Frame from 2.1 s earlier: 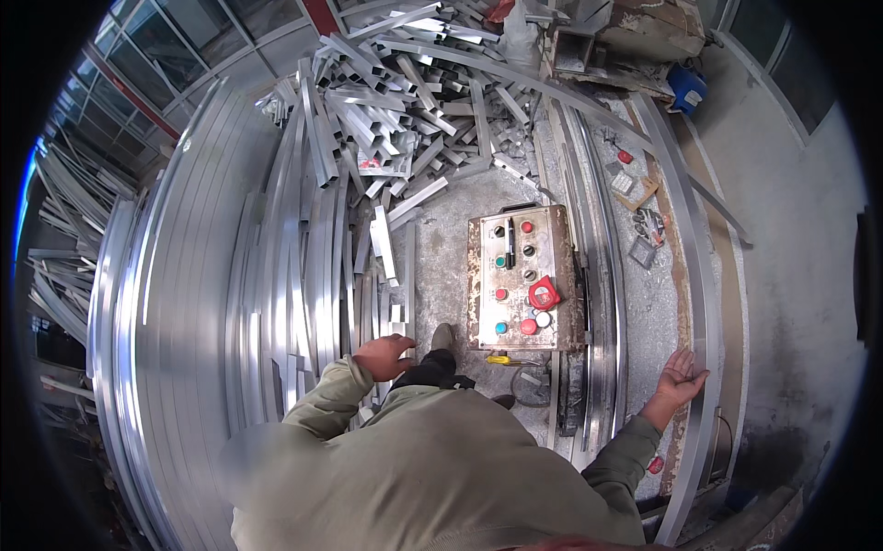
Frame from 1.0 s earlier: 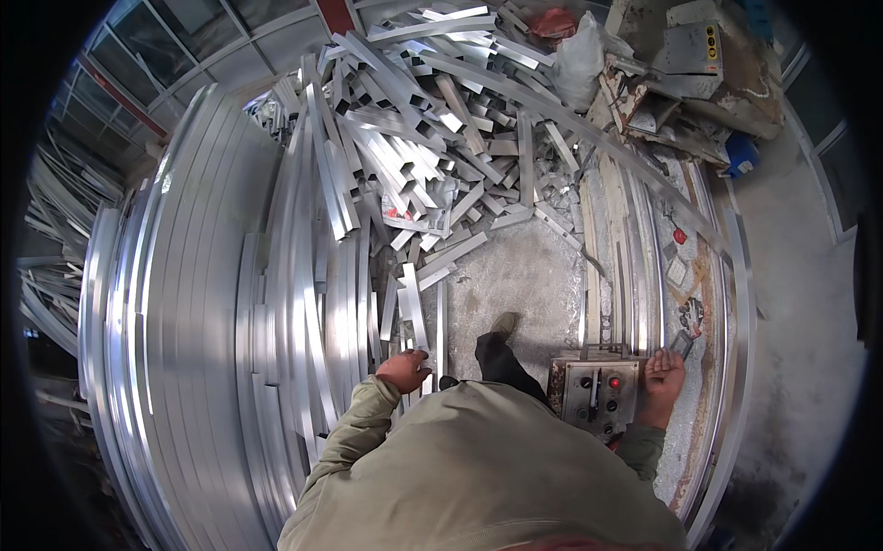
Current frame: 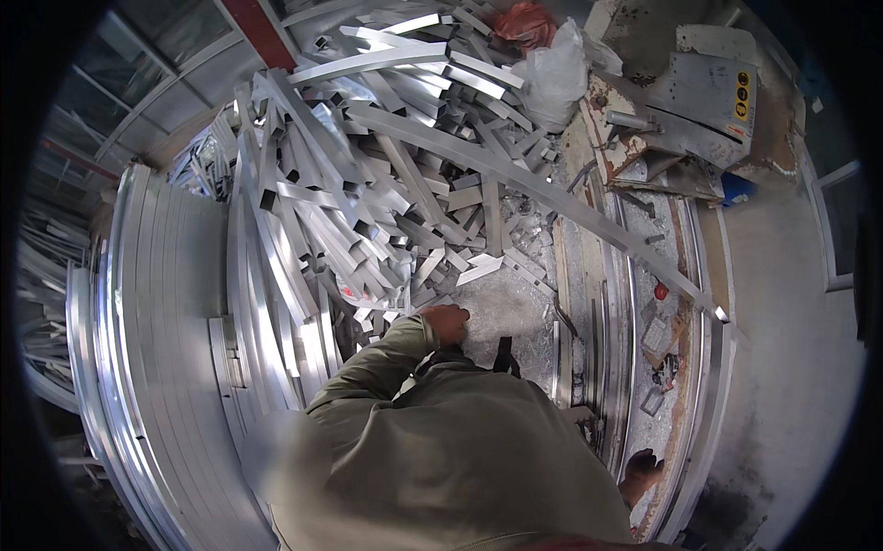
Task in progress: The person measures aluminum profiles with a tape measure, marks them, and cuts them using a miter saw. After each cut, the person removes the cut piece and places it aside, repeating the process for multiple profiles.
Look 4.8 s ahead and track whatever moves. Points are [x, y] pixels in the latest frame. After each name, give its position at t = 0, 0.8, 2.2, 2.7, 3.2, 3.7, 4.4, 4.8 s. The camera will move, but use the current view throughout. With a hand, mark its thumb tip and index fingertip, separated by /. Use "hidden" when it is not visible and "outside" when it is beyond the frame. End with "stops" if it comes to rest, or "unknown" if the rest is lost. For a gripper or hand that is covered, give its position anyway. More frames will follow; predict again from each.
long aluminum profile: [694, 475] [701, 474] [741, 331] [732, 346] [708, 420] [702, 463] [693, 464] [693, 469]
left hand: [464, 333]/[463, 319] [527, 289]/[521, 275] [701, 229]/[717, 211] [695, 229]/[714, 212] [701, 282]/[727, 276] [703, 332]/[729, 330] [703, 324]/[728, 320] [701, 326]/[726, 321]
right hand: [665, 460]/[656, 454] [699, 468]/[700, 455] [707, 256]/[699, 243] [657, 330]/[647, 333] [533, 478]/[523, 484] [538, 485]/[524, 483] [529, 525]/[529, 533] [528, 521]/[529, 533]

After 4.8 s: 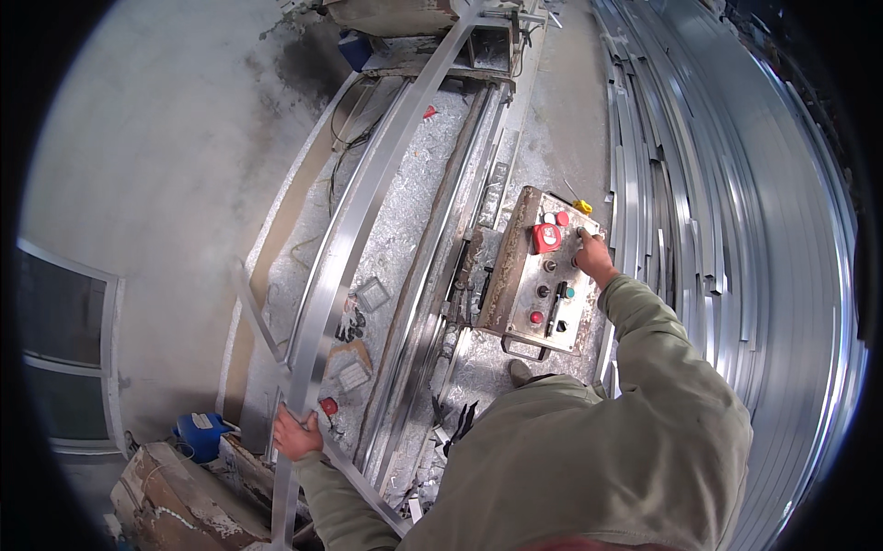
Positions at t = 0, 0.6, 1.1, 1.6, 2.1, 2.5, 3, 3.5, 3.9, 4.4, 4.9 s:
long aluminum profile: [355, 220] [353, 229] [350, 229] [350, 232] [333, 282] [311, 351] [309, 351] [311, 347] [313, 345] [323, 301] [347, 241]
right hand: [579, 255]/[580, 230] [578, 257]/[580, 229] [579, 256]/[581, 230] [579, 257]/[581, 229] [583, 248]/[578, 223] [582, 233]/[574, 220] [581, 230]/[575, 215] [577, 303]/[589, 303] [565, 312]/[573, 305] [601, 348]/[609, 342] [595, 401]/[601, 401]

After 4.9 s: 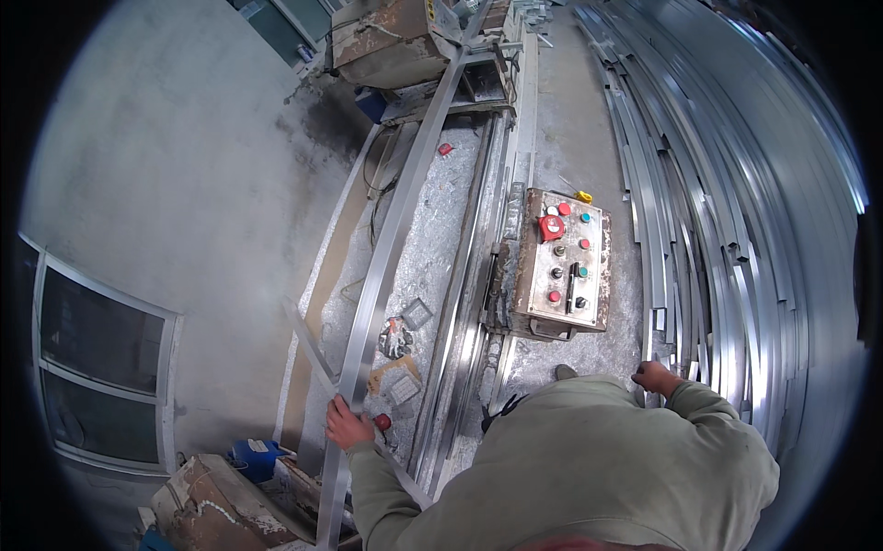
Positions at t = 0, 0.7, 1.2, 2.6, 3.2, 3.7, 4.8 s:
long aluminum profile: [385, 255] [389, 258] [464, 273] [444, 395] [411, 390] [418, 278] [418, 278]
red tape measure: [552, 227] [552, 227] [552, 227] [554, 221] [563, 219] [483, 415] [387, 524]
left hand: [364, 417]/[336, 397] [366, 434]/[345, 411] [466, 505]/[446, 480] [443, 478]/[410, 463] [409, 459]/[377, 451] [459, 419]/[459, 409] outside
right hand: [632, 379]/[639, 380] [590, 337]/[594, 331] [462, 273]/[441, 288] [558, 238]/[538, 213] [544, 218]/[543, 216] [450, 411]/[452, 407] [384, 525]/[393, 521]

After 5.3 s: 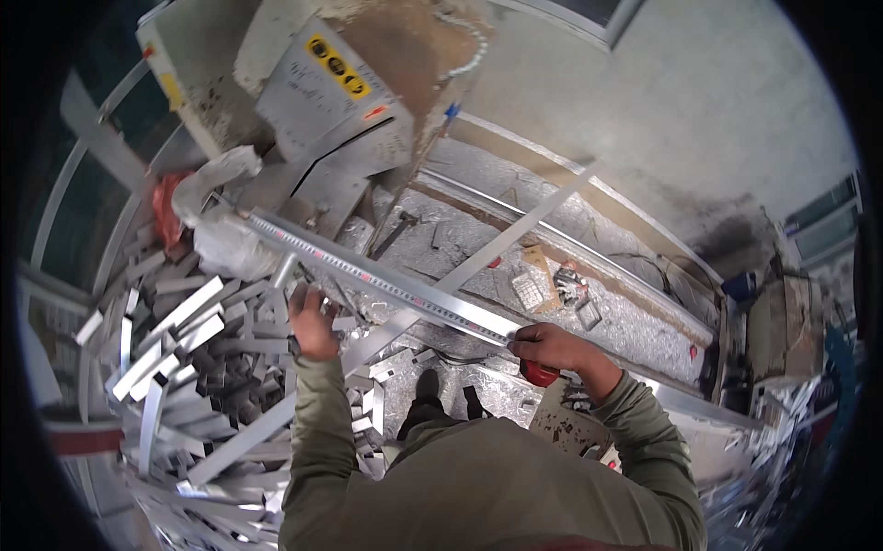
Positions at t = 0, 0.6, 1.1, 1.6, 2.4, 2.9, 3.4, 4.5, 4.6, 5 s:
red tape measure: [539, 369] [662, 511] [690, 548] [724, 505] [757, 442] [763, 433] stops
left hand: [312, 292]/[309, 282] [488, 420]/[481, 409] [603, 519]/[605, 509] [653, 511]/[656, 503] [694, 476]/[695, 466] [680, 477]/[676, 470] [651, 480]/[645, 473] [644, 493]/[639, 485] [644, 493]/[639, 486] [704, 455]/[690, 449]
right hand: [514, 347]/[513, 349] [660, 496]/[660, 494] [696, 536]/[697, 533] [726, 496]/[728, 493] [759, 437]/[759, 434] [765, 426]/[765, 424] stops

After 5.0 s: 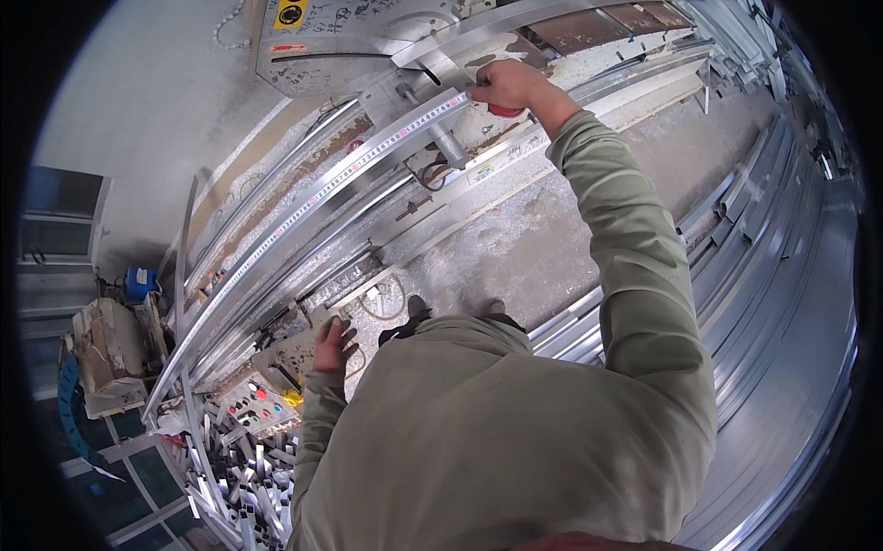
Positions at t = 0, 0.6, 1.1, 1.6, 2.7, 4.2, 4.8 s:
long aluminum profile: [266, 241] [269, 243] [265, 282] [264, 287] [261, 304] [244, 271] [244, 271]
red tape measure: [505, 106] [509, 96] [537, 113] [601, 132] [599, 145] [392, 332] [303, 410]
left hand: [333, 322]/[337, 318] [277, 237]/[282, 232] [264, 268]/[271, 261] [239, 309]/[248, 296] [241, 319]/[252, 304] [224, 413]/[229, 399] [261, 442]/[277, 423]
right hand: [471, 97]/[483, 89] [476, 86]/[488, 81] [499, 103]/[512, 100] [549, 118]/[556, 107] [549, 127]/[566, 121] [361, 335]/[374, 335] [288, 409]/[300, 405]

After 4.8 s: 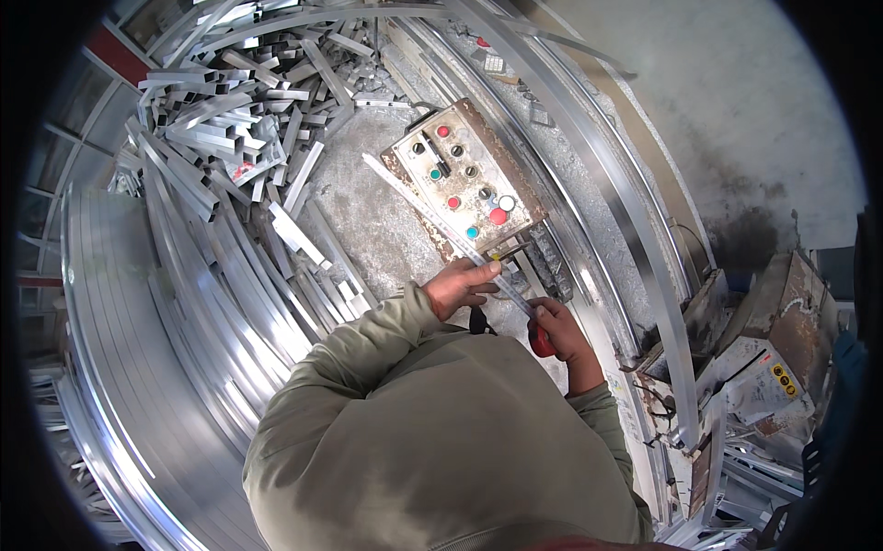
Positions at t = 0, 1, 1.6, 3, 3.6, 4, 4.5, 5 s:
long aluminum profile: [617, 179] [617, 179] [515, 52] outside outside outside stops
red tape measure: [542, 339] [499, 183] stops
black marker pen: [436, 156] [436, 156] [436, 156] [436, 156] [436, 156] [436, 156] [450, 162] outside
left hand: [492, 263]/[495, 266] [304, 303]/[300, 310] [279, 66]/[273, 44] [292, 38]/[298, 24] [348, 21]/[356, 8] [330, 43]/[341, 35] [307, 51]/[310, 49] outside/[358, 1]
right hand: [535, 309]/[525, 310] [558, 133]/[551, 144] [557, 90]/[542, 83] [422, 19]/[420, 27] [379, 117]/[377, 128] [430, 177]/[421, 182] [445, 154]/[440, 159] outside

